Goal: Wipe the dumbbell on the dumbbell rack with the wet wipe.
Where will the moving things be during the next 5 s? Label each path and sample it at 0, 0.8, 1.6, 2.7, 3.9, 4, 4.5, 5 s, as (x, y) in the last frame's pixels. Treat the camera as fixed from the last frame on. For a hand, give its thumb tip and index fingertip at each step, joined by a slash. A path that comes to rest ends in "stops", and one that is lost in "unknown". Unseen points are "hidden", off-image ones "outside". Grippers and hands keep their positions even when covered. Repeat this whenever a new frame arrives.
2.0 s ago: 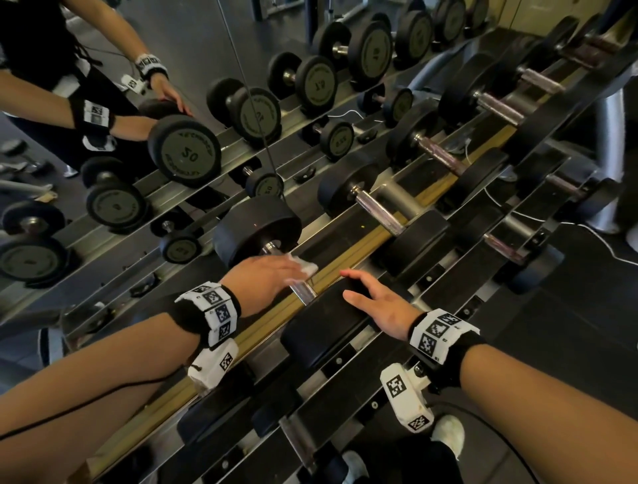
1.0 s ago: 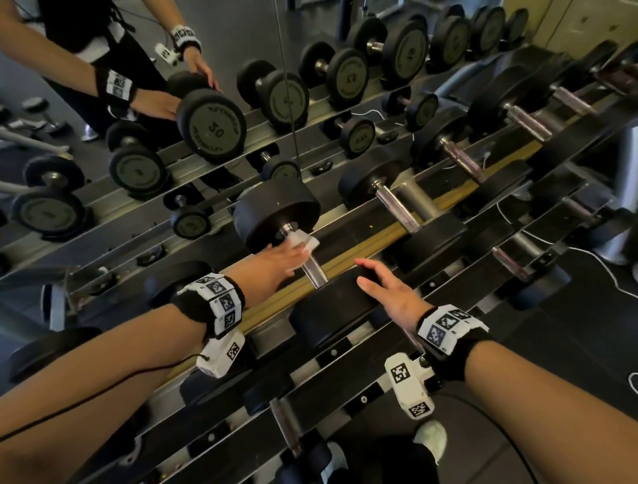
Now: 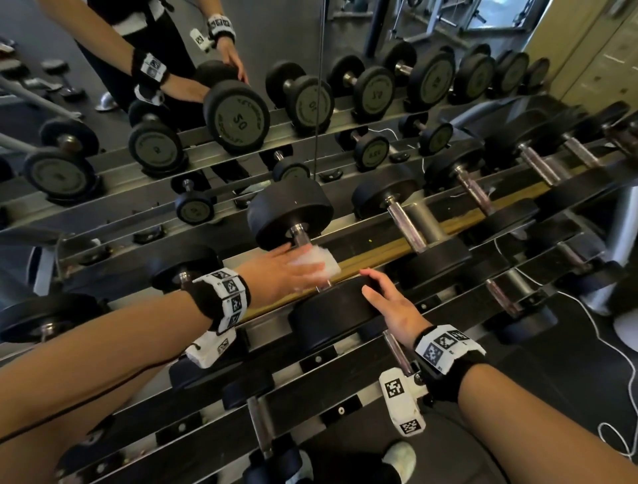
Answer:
white-pink wet wipe: (319, 263) (304, 239) (297, 270) (296, 253) (296, 272) (299, 271) (290, 266) (294, 273)
left hand: (287, 291)/(327, 276) (292, 270)/(311, 246) (292, 261)/(304, 259) (296, 246)/(305, 245) (286, 269)/(294, 264) (292, 266)/(298, 262) (282, 261)/(283, 252) (287, 274)/(291, 253)
right hand: (364, 291)/(359, 272) (363, 289)/(358, 271) (342, 300)/(337, 273) stops

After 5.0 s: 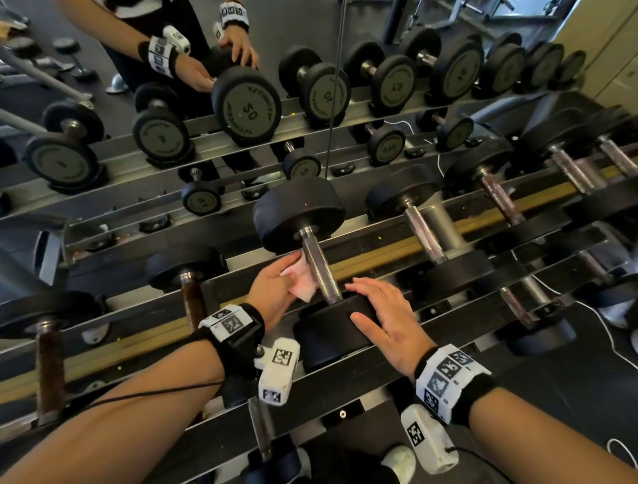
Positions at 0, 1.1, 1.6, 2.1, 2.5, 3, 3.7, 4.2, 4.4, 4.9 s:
white-pink wet wipe: (301, 278) (297, 287) (298, 288) (299, 277) (309, 282) (312, 268) (309, 299) (441, 338) (469, 373) (485, 388)
left hand: (294, 280)/(299, 257) (292, 289)/(302, 268) (288, 295)/(291, 267) (294, 275)/(288, 253) (312, 281)/(322, 262) (313, 275)/(321, 251) (298, 302)/(295, 269) (428, 334)/(426, 303) (465, 369)/(455, 342) (467, 385)/(446, 360)
right hand: (353, 315)/(346, 287) (354, 316)/(346, 288) (354, 315)/(346, 287) (354, 314)/(347, 288) (355, 315)/(348, 289) (355, 314)/(349, 289) (356, 319)/(350, 285) (465, 334)/(446, 317) (476, 355)/(472, 348) (490, 385)/(490, 367)

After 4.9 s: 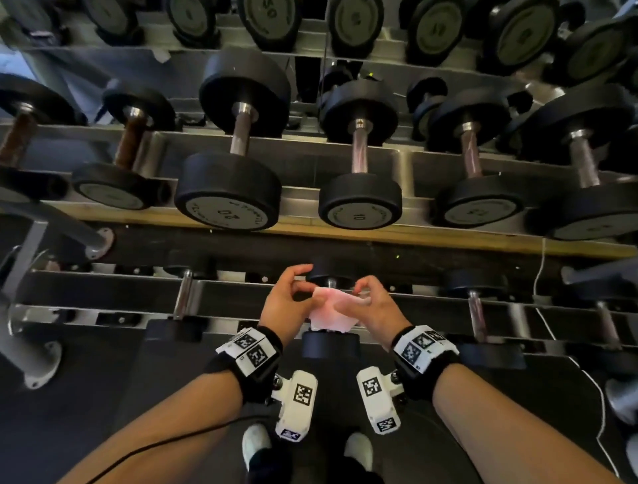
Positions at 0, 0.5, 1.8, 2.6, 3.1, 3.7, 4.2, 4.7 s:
white-pink wet wipe: (334, 309) (361, 317) (326, 305) (324, 301) (344, 315) (351, 319) (340, 314) (342, 313)
left hand: (320, 301)/(311, 270) (320, 334)/(306, 318) (326, 340)/(303, 330) (326, 341)/(304, 331) (325, 340)/(303, 327) (329, 334)/(304, 322) (346, 332)/(315, 331) (347, 333)/(322, 335)
right hand: (337, 307)/(349, 294) (365, 310)/(353, 305) (344, 308)/(321, 311) (335, 305)/(320, 306) (341, 313)/(335, 317) (346, 311)/(342, 315) (336, 315)/(332, 313) (347, 314)/(338, 306)

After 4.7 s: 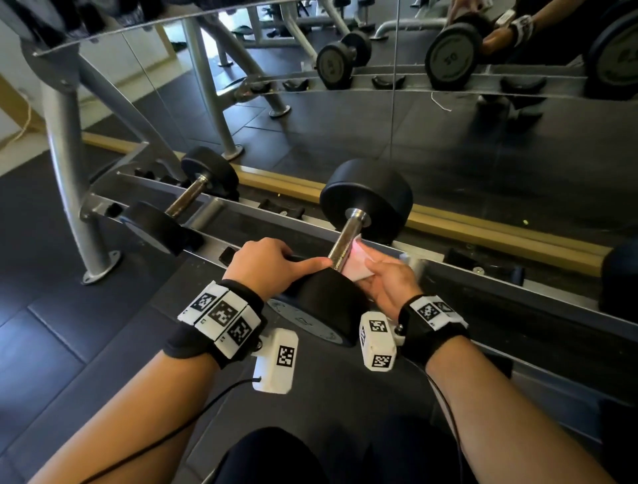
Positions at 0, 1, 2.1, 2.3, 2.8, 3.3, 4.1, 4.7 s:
white-pink wet wipe: (358, 260) (361, 256) (358, 269) (370, 255) (372, 246) (369, 243) (346, 224) (315, 219)
left hand: (333, 259)/(299, 265) (335, 260)/(301, 265) (335, 299)/(309, 241) (332, 299)/(309, 242) (330, 297)/(311, 242) (330, 297)/(312, 241) (329, 296)/(281, 227) (333, 294)/(283, 227)
right hand: (366, 263)/(355, 248) (370, 257)/(357, 244) (365, 269)/(349, 261) (382, 255)/(370, 244) (382, 245)/(369, 232) (375, 242)/(365, 230) (353, 239)/(337, 235) (329, 213)/(316, 220)

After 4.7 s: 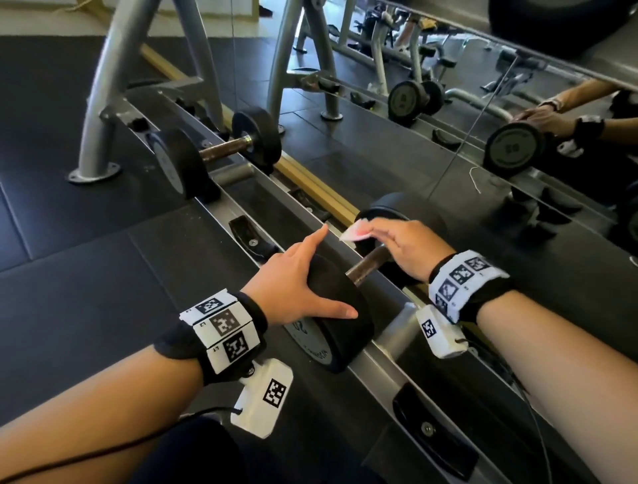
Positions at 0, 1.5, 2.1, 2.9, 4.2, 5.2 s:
white-pink wet wipe: (356, 232) (358, 244) (382, 247) (395, 276) (385, 253) (540, 180)
left hand: (354, 315)/(326, 225) (352, 314)/(329, 229) (353, 315)/(329, 229) (352, 314)/(333, 239) (349, 316)/(334, 248) (376, 159)/(352, 146)
right hand: (373, 233)/(355, 234) (365, 237)/(351, 251) (392, 235)/(371, 249) (385, 262)/(377, 263) (384, 253)/(376, 263) (523, 155)/(498, 169)

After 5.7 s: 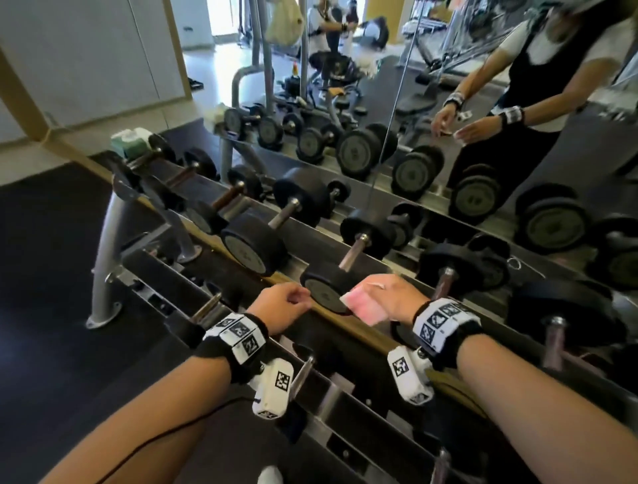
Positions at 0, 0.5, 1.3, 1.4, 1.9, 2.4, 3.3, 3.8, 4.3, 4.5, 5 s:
white-pink wet wipe: (364, 304) (374, 266) (353, 245) (351, 246) (355, 242) (352, 244) (349, 249) (347, 262) (373, 261) (365, 261) (366, 270)
left hand: (310, 305)/(311, 298) (333, 265)/(323, 249) (338, 274)/(317, 259) stops
right hand: (365, 292)/(359, 297) (372, 253)/(368, 257) (353, 255)/(345, 254) (355, 253)/(346, 250) (368, 256)/(348, 245) (368, 263)/(354, 257) (357, 258)/(340, 252) (353, 267)/(341, 267) (377, 246)/(372, 248) (368, 250)/(363, 247) (362, 260)/(357, 254)

